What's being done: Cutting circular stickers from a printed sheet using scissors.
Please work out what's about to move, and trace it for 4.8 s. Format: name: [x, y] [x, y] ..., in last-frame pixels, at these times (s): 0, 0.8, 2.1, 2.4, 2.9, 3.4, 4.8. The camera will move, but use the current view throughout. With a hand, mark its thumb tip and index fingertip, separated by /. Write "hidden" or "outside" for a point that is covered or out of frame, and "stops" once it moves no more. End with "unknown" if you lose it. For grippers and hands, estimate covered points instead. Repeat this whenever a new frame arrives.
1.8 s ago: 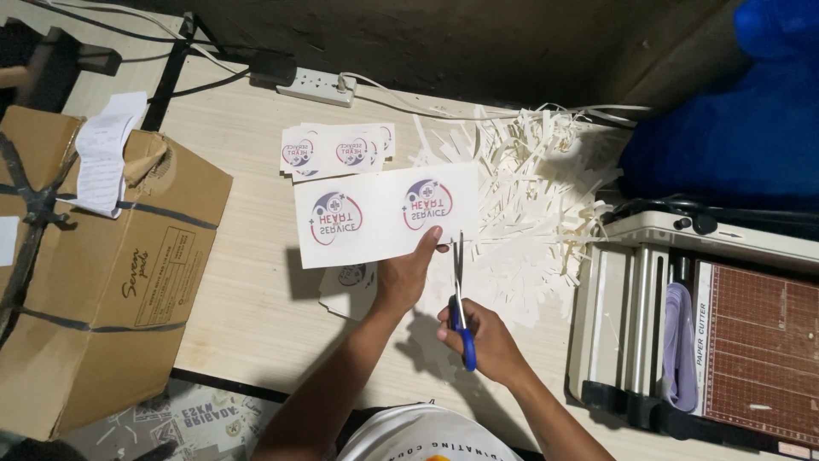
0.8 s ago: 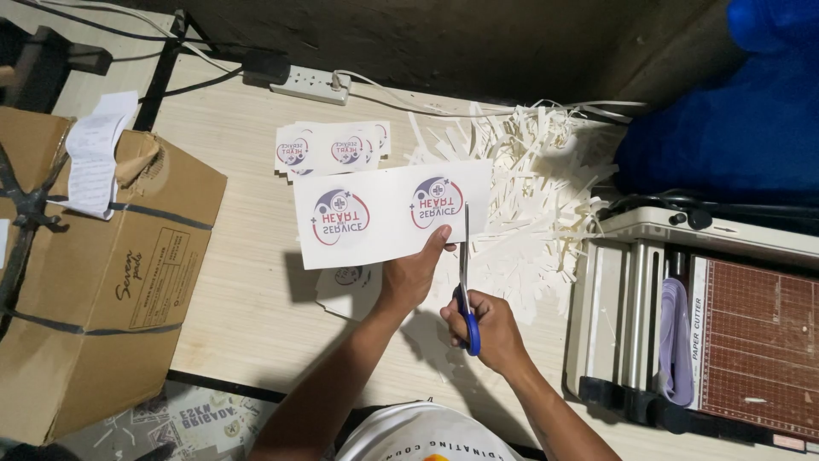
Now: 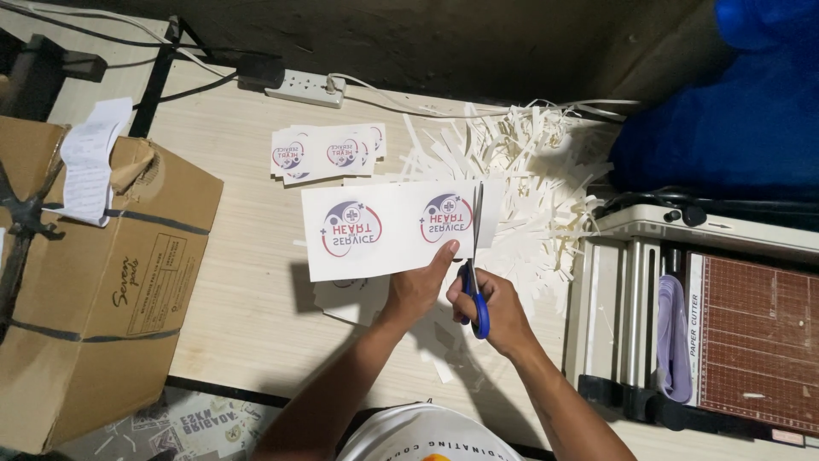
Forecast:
blue-handled scissors: [475, 262] [507, 251] [465, 296] [464, 297] [461, 292] [463, 285] [472, 267]
white sheet with two heart logos: [398, 228] [411, 219] [421, 170] [418, 168] [422, 172] [426, 173] [440, 186]
left hand: [454, 245]/[449, 238] [450, 253]/[448, 240] [423, 213]/[417, 200] [421, 211]/[411, 196] [423, 212]/[416, 194] [427, 213]/[420, 195] [441, 229]/[435, 212]
right hand: [450, 293]/[452, 298] [477, 276]/[472, 272] [443, 326]/[449, 322] [440, 328]/[446, 322] [439, 324]/[445, 319] [442, 316]/[446, 317] [449, 297]/[456, 307]

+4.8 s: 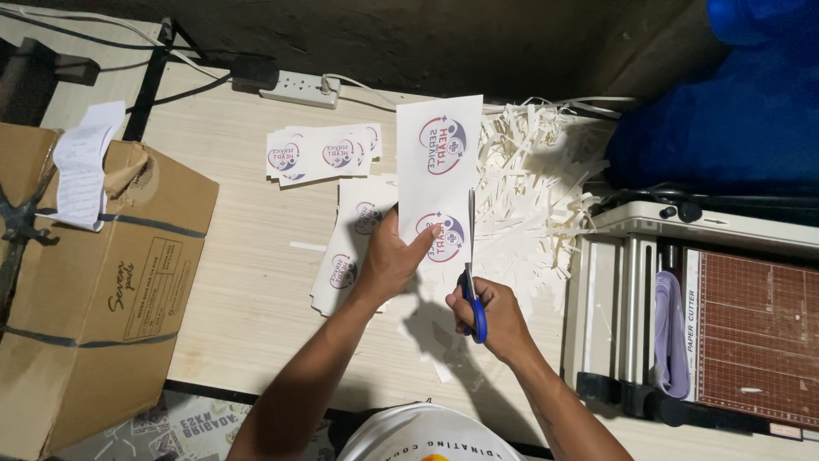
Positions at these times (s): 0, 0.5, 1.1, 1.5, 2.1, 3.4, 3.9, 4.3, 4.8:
blue-handled scissors: [471, 266] [480, 260] [485, 252] [496, 242] [497, 242] [549, 227] [475, 278] [463, 284] [467, 278]
white sheet with two heart logos: [438, 186] [448, 195] [451, 202] [461, 216] [462, 220] [440, 242] [377, 217] [381, 217] [386, 215]
left hand: [439, 229]/[433, 211] [445, 238]/[439, 221] [450, 245]/[446, 228] [455, 259]/[447, 237] [460, 260]/[452, 243] [447, 283]/[439, 250] [441, 222]/[440, 216] [444, 220]/[441, 213] [450, 220]/[447, 213]
right hand: [448, 296]/[455, 307] [452, 291]/[458, 299] [457, 283]/[462, 295] [466, 267]/[463, 272] [467, 266]/[467, 274] [507, 244]/[508, 245] [449, 310]/[455, 301] [441, 315]/[445, 316] [447, 309]/[453, 318]

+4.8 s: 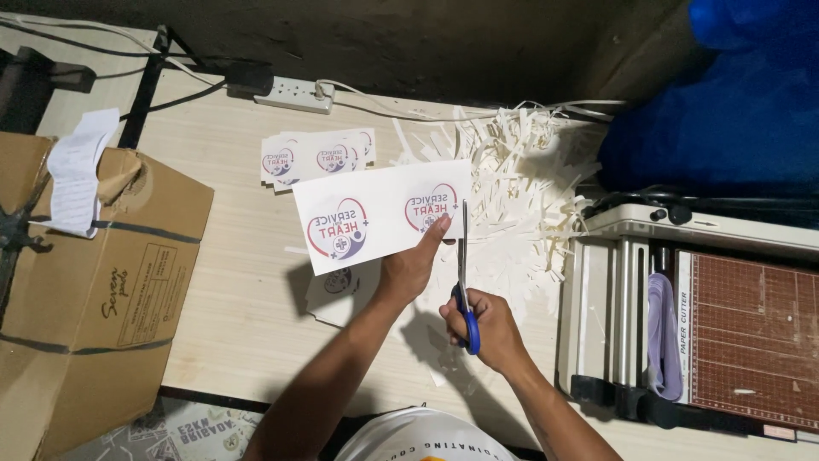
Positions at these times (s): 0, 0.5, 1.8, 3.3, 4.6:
blue-handled scissors: [463, 279] [477, 261] [528, 240] [466, 279] [482, 258]
white sheet with two heart logos: [383, 216] [402, 230] [463, 199] [436, 158] [457, 184]
left hand: [446, 221]/[443, 215] [461, 241]/[456, 234] [460, 260]/[462, 244] [445, 219]/[441, 202] [459, 245]/[452, 231]
right hand: [443, 310]/[450, 319] [450, 291]/[455, 297] [487, 263]/[493, 263] [445, 309]/[451, 318] [455, 286]/[461, 295]

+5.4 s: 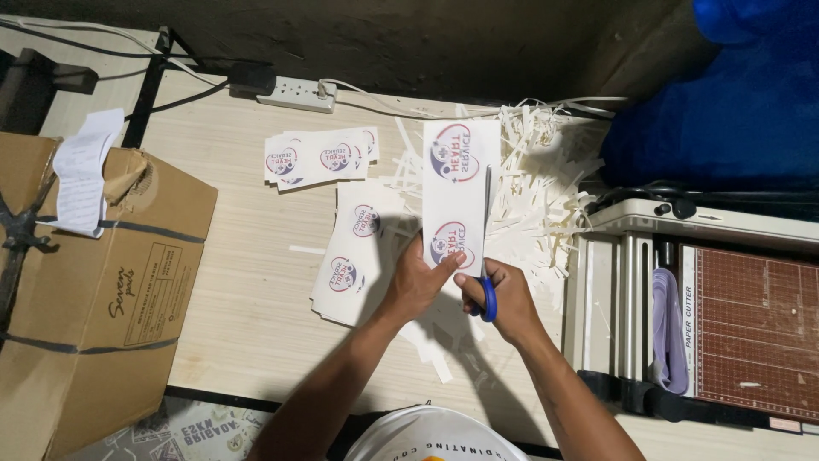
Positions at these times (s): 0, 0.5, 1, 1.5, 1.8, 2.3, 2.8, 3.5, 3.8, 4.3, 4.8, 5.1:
blue-handled scissors: [485, 246] [492, 236] [490, 237] [491, 236] [494, 241] [509, 242] [484, 265] [475, 272] [473, 280] stops
white sheet with two heart logos: [457, 197] [461, 209] [460, 214] [459, 227] [434, 220] [420, 264] [306, 159] [296, 151] stops
left hand: [462, 255]/[457, 237] [465, 266]/[462, 249] [465, 270]/[460, 253] [465, 282]/[461, 260] [447, 265]/[447, 252] [389, 251]/[383, 234] [288, 174]/[281, 172] [311, 197]/[289, 196] [352, 248]/[328, 236] [421, 280]/[428, 262] [413, 277]/[415, 267] [400, 268]/[399, 268]
right hand: [457, 276]/[458, 280] [463, 262]/[461, 268] [463, 265]/[461, 269] [463, 264]/[463, 267] [462, 278]/[471, 281] [482, 270]/[486, 272] [463, 292]/[470, 296] [454, 298]/[464, 305] [453, 308]/[463, 313] stops

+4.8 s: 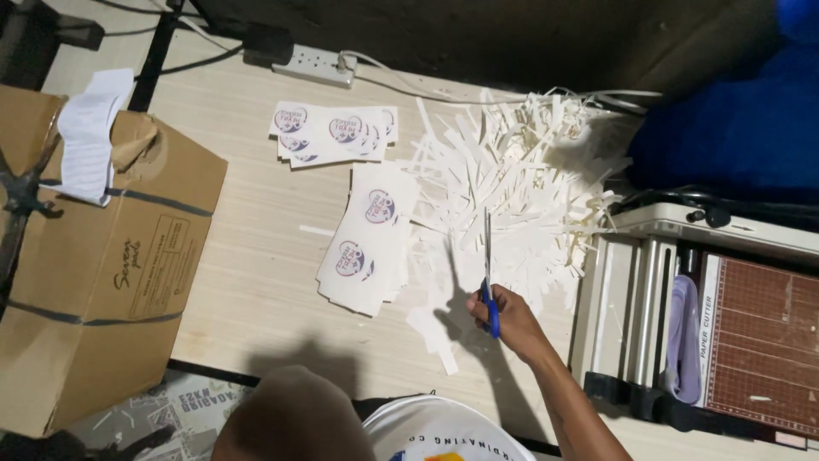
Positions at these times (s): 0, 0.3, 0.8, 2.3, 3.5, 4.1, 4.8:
blue-handled scissors: [488, 275] [488, 274] [492, 277] [506, 245] [471, 275] [483, 261] [489, 260]
white sheet with two heart logos: [365, 233] [365, 233] [365, 233] [406, 235] [390, 206] [404, 226] [410, 221]
left hand: [433, 266]/[436, 256] [420, 257]/[421, 256] [361, 230]/[336, 215] [446, 249]/[441, 240] [455, 217]/[450, 207] [470, 237]/[467, 226] [475, 238]/[469, 227]
right hand: [467, 302]/[474, 307] [469, 300]/[473, 302] [469, 300]/[476, 308] [476, 273]/[479, 267] [450, 306]/[452, 313] [456, 294]/[461, 299] [460, 290]/[469, 300]

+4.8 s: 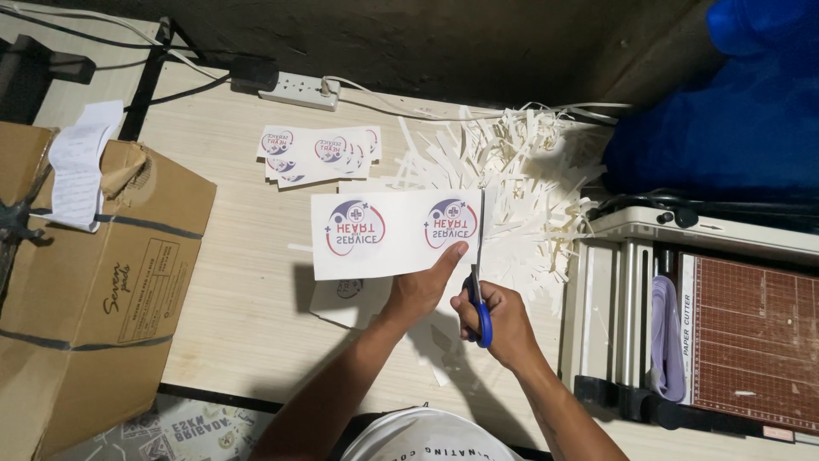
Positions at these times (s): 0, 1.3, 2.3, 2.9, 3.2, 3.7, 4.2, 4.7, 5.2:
blue-handled scissors: [479, 269] [462, 302] [465, 290] [469, 277] [470, 276] [469, 274] [479, 264] [481, 261] [494, 244]
white sheet with two heart logos: [401, 233] [410, 177] [417, 178] [430, 192] [429, 193] [431, 190] [446, 208] [446, 212] [460, 220]
left hand: [463, 247]/[458, 238] [429, 223]/[420, 209] [432, 226]/[426, 213] [442, 242]/[433, 222] [441, 240]/[432, 222] [442, 244]/[434, 227] [450, 257]/[446, 242] [450, 260]/[447, 246] [458, 271]/[454, 255]
right hand: [452, 299]/[461, 309] [441, 333]/[446, 329] [450, 323]/[450, 329] [447, 309]/[451, 314] [448, 306]/[452, 316] [446, 306]/[454, 316] [451, 292]/[455, 300] [451, 290]/[457, 300] [463, 272]/[462, 276]

